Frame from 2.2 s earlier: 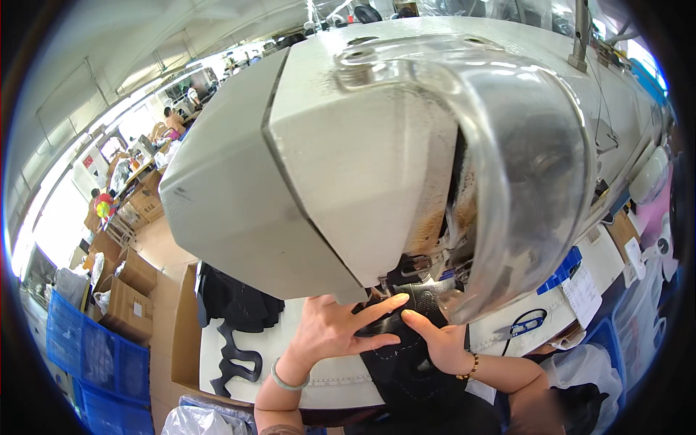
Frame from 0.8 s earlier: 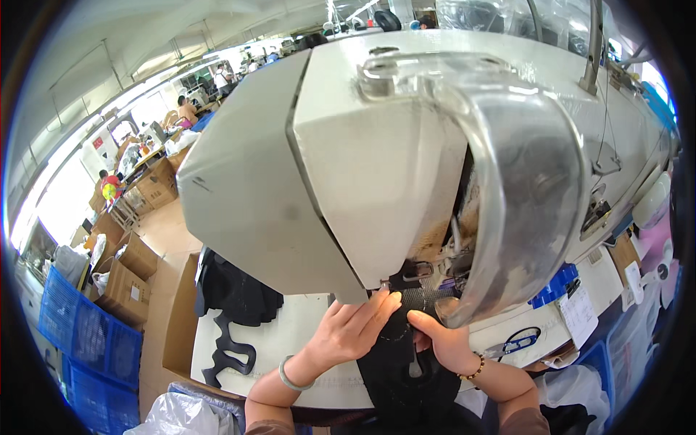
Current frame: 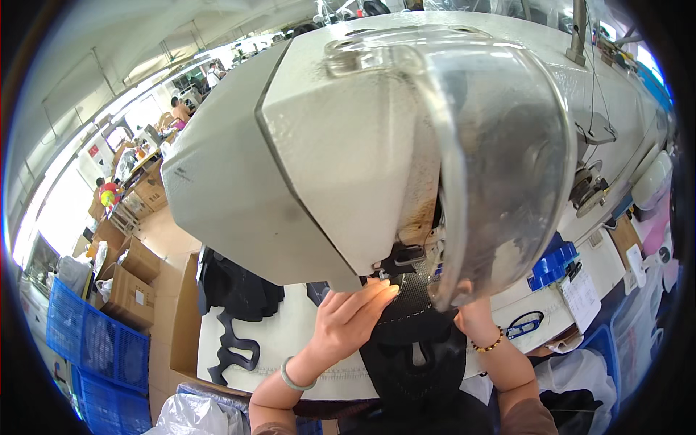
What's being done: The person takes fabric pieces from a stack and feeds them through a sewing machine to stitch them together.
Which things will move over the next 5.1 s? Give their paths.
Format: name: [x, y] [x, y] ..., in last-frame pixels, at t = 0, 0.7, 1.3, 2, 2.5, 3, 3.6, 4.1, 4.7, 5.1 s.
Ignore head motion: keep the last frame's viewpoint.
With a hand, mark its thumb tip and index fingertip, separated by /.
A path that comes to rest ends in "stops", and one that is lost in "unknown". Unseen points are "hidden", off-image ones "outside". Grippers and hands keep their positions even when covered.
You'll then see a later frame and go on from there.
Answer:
black fabric shoe upper: [405, 304] [395, 303] [393, 305] [390, 318] [412, 332] [420, 316] [407, 297] [404, 296] [416, 306] [404, 310]
left hand: [380, 303]/[389, 290] [382, 308]/[396, 288] [368, 307]/[385, 286] [365, 314]/[386, 285] [389, 309]/[398, 281] [396, 307]/[395, 281] [388, 325]/[403, 316] [387, 330]/[402, 324] [388, 312]/[403, 306] [372, 307]/[386, 294]
right hand: [448, 281]/[444, 280] [395, 316]/[392, 316] [395, 314]/[395, 325] [393, 326]/[384, 334] [415, 312]/[409, 316] [432, 288]/[426, 278] [461, 284]/[471, 293] [448, 298]/[475, 295] [463, 279]/[443, 268] [441, 281]/[438, 287]

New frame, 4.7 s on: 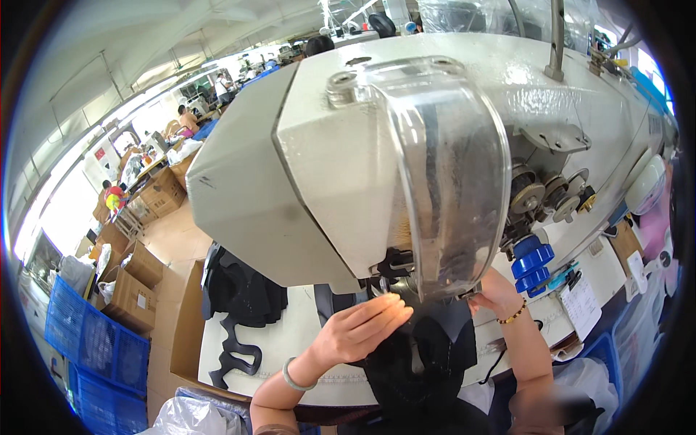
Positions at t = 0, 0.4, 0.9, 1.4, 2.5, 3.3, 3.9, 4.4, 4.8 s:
black fabric shoe upper: [418, 313] [405, 315] [414, 322] [390, 323] [402, 298] [383, 294] [366, 297] [364, 290] [274, 248]
left hand: [390, 317]/[404, 312] [375, 312]/[388, 300] [383, 312]/[388, 301] [372, 305]/[370, 293] [401, 297]/[404, 291] [394, 294]/[395, 289] [385, 286]/[383, 282] [379, 285]/[379, 278] [339, 198]/[339, 196]
right hand: [464, 288]/[445, 278] [442, 289]/[440, 295] [443, 296]/[439, 305] [436, 301]/[431, 302] [445, 277]/[450, 263] [453, 311]/[453, 305] [446, 310]/[438, 295] [447, 299]/[443, 294] [450, 304]/[447, 300]

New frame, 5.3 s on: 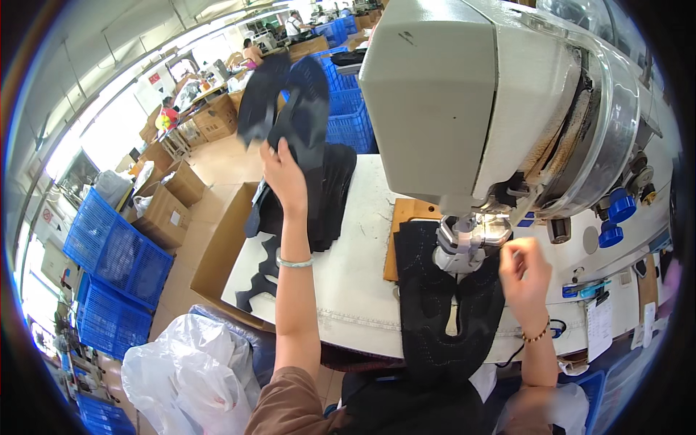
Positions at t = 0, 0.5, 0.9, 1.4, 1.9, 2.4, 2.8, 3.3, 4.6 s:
black fabric shoe upper: [288, 107] [292, 170] [305, 174] [331, 178] stops
black fabric shoe upper: [448, 346] [443, 341] [445, 337] [462, 302] [479, 298] [477, 301] [480, 303] [479, 314] [473, 282]
left hand: [282, 141]/[272, 138] [308, 179]/[295, 189] [290, 174]/[285, 184] [419, 274]/[440, 278] [451, 275]/[478, 261] [454, 272]/[480, 261] [454, 268]/[482, 258] [460, 290]/[476, 288] [432, 266]/[452, 257]
right hand: [503, 259]/[513, 242] [442, 312]/[460, 279] [442, 307]/[452, 296] [483, 261]/[485, 279] [512, 248]/[504, 237] [509, 253]/[507, 263] [520, 261]/[516, 252] [501, 282]/[497, 271] [506, 261]/[506, 245]

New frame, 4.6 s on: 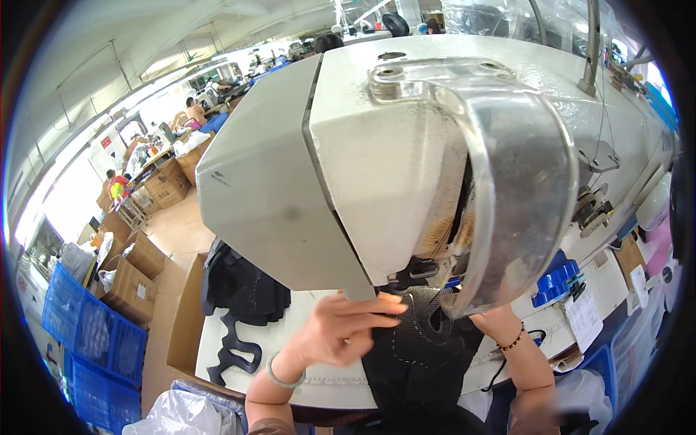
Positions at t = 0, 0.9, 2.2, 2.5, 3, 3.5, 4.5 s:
black fabric shoe upper: [422, 335] [414, 334] [414, 314] [409, 312] [422, 309] [421, 309] [429, 312]
left hand: [375, 330]/[392, 318] [389, 323]/[397, 303] [388, 301]/[393, 285] [393, 320]/[383, 292] [400, 327]/[410, 297] [395, 328]/[408, 296] [401, 319]/[416, 302]
right hand: [460, 297]/[456, 284] [453, 312]/[446, 293] [410, 356]/[434, 312] [412, 363]/[414, 312] [465, 303]/[443, 285] [459, 299]/[450, 295] [457, 307]/[456, 298]

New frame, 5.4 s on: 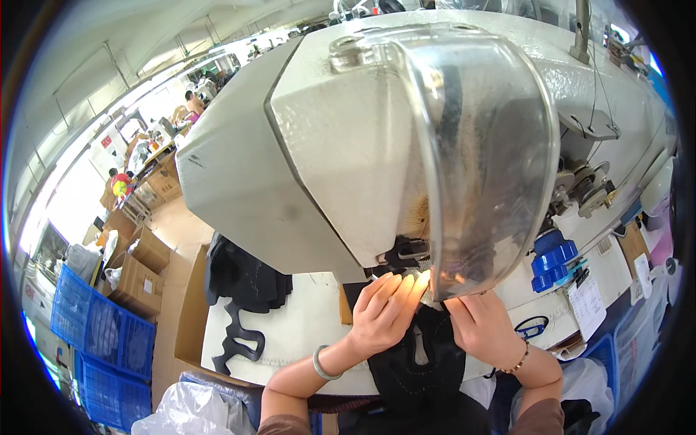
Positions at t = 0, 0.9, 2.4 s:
left hand: [408, 293]/[416, 279] [395, 295]/[413, 288] [374, 299]/[400, 284]
right hand: [451, 313]/[441, 297] [439, 297]/[437, 275] [470, 261]/[482, 228]

